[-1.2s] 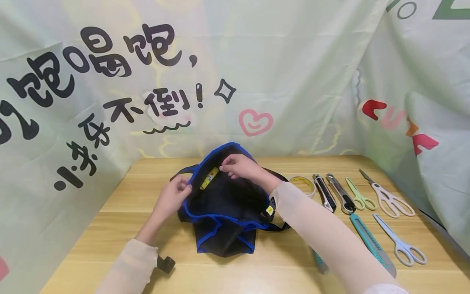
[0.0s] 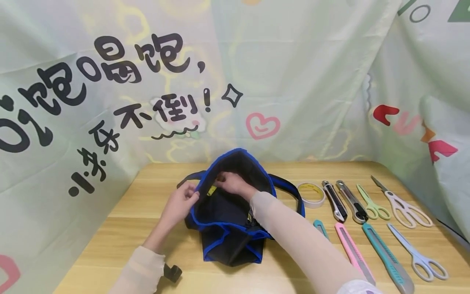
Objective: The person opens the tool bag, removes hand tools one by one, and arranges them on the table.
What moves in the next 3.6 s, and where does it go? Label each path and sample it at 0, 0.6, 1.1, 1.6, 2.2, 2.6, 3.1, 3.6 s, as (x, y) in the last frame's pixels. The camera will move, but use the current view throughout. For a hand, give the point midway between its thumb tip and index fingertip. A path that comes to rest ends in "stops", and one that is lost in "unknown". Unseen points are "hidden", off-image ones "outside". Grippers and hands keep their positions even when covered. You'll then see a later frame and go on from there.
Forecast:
yellow glue stick: (214, 188) (225, 188) (230, 190) (232, 184) (243, 168) (267, 168) (309, 173) (354, 188)
right hand: (218, 181) (223, 184) (229, 189) (231, 182) (243, 164) (267, 163) (309, 169) (352, 183)

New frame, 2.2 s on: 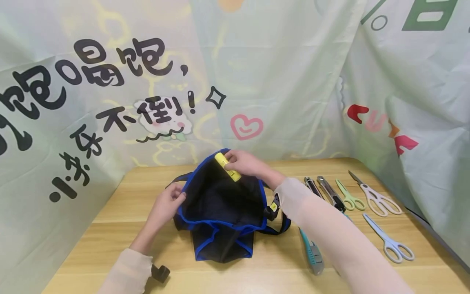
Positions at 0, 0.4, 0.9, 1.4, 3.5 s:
yellow glue stick: (228, 167) (250, 166) (289, 170) (330, 182) hidden
right hand: (227, 163) (250, 162) (290, 166) (329, 178) unknown

